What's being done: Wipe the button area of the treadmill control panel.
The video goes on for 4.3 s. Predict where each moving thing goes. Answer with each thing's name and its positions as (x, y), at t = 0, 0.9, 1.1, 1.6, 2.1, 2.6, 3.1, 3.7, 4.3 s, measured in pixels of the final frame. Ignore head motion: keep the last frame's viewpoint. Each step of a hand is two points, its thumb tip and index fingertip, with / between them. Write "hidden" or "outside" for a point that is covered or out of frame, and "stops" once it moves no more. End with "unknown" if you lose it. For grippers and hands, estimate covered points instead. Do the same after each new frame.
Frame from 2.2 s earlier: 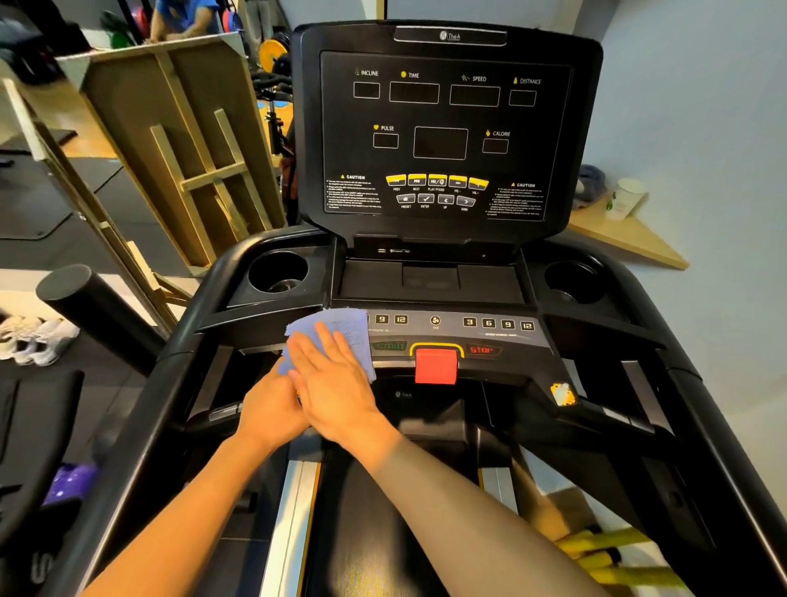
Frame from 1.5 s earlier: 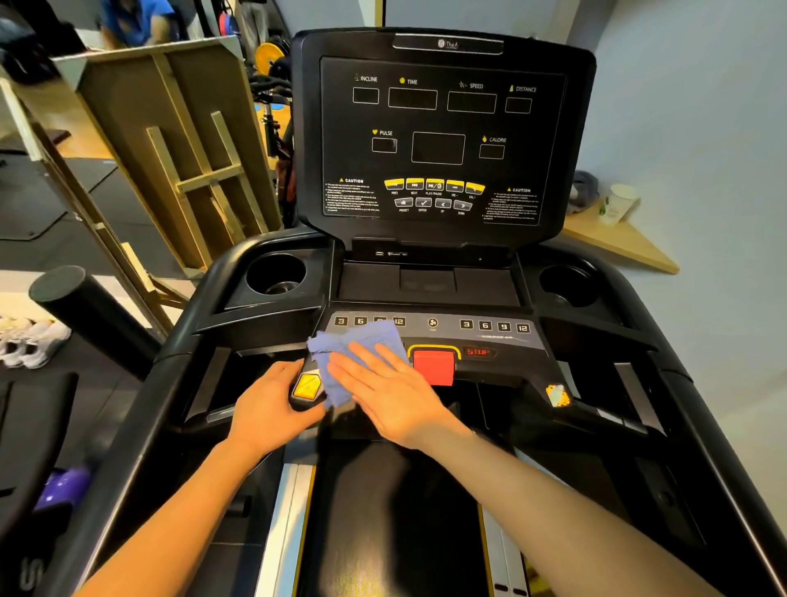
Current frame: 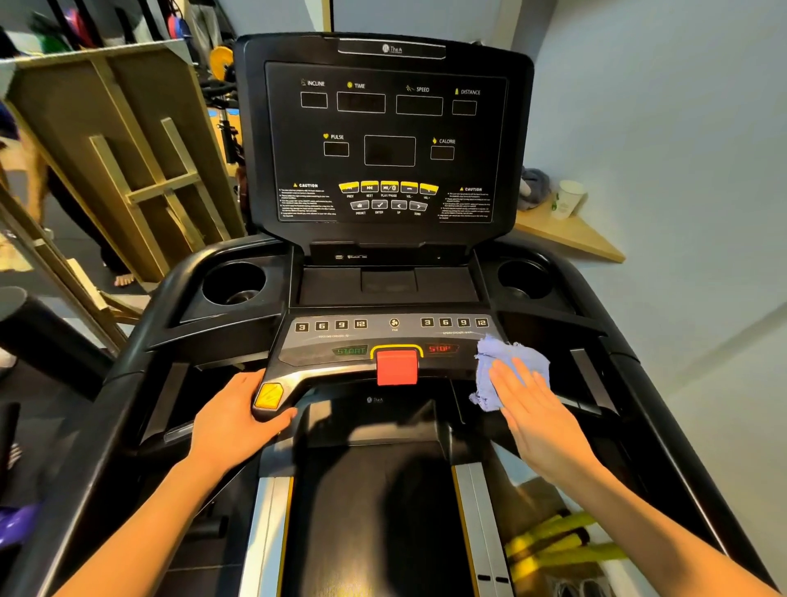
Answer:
blue cleaning cloth: (508, 369) (478, 313) (488, 319) (384, 325) (305, 355) (301, 376) (380, 363) (479, 359) (473, 317)
left hand: (293, 410)/(270, 376) (295, 407)/(270, 374) (295, 406)/(270, 376) (296, 407)/(269, 374) (279, 403)/(270, 392) (295, 406)/(276, 381) stops
right hand: (517, 409)/(504, 367) (472, 338)/(488, 305) (462, 320)/(466, 310) (351, 344)/(355, 312) (268, 401)/(266, 357) (308, 411)/(278, 385) (400, 392)/(367, 367) (486, 387)/(466, 354) (457, 319)/(454, 336)

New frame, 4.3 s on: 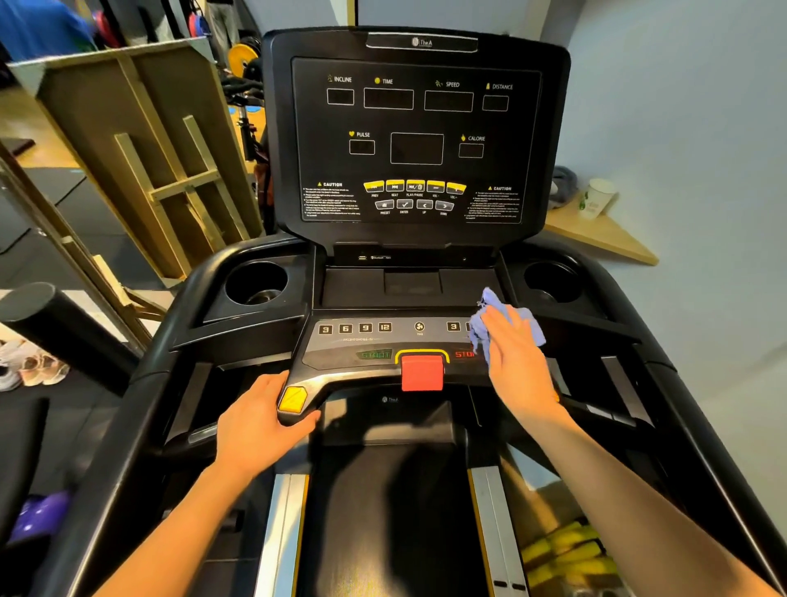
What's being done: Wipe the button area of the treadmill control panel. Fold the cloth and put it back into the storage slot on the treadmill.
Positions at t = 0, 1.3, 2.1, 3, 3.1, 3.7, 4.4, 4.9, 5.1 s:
blue cleaning cloth: (502, 322) (387, 342) (537, 344) (465, 343) (465, 346) (457, 320) (468, 253) (423, 220) (419, 220)
left hand: (317, 411)/(292, 378) (318, 412)/(293, 378) (317, 412)/(292, 377) (470, 351)/(458, 311) (465, 337)/(452, 311) (440, 290)/(436, 288) (438, 245)/(433, 231) (394, 200)/(396, 197) (391, 205)/(394, 201)
right hand: (484, 323)/(481, 341) (405, 371)/(366, 356) (519, 357)/(511, 346) (461, 334)/(454, 314) (456, 334)/(452, 313) (476, 310)/(474, 321) (475, 219)/(488, 235) (449, 209)/(442, 209) (445, 213)/(436, 210)

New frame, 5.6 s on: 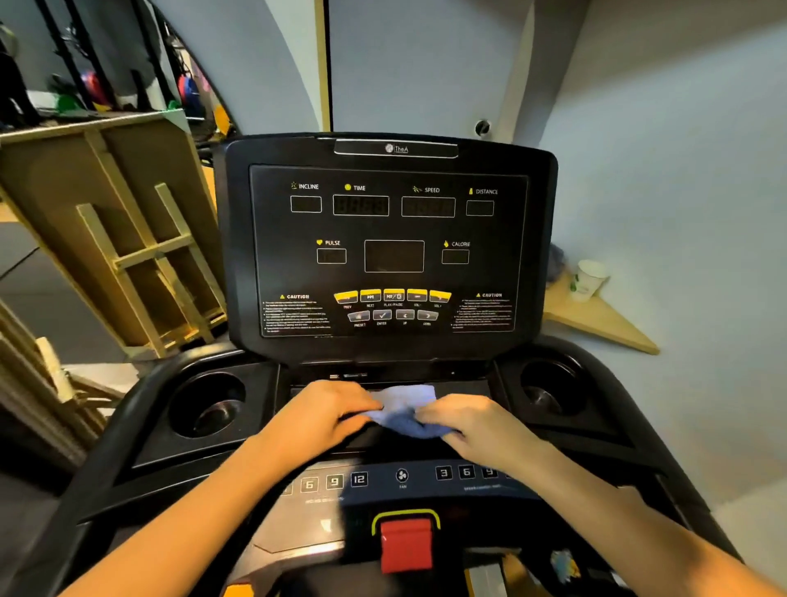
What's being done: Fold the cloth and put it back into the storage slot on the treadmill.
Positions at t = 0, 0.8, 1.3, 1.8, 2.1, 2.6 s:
left hand: (376, 419)/(383, 414) (367, 393)/(350, 395) (369, 390)/(361, 385) (390, 443)/(379, 443) (387, 433)/(389, 425) (387, 424)/(398, 394)
right hand: (444, 429)/(420, 421) (429, 391)/(436, 386) (445, 377)/(440, 385) (431, 443)/(431, 434) (431, 427)/(433, 426) (421, 405)/(407, 399)

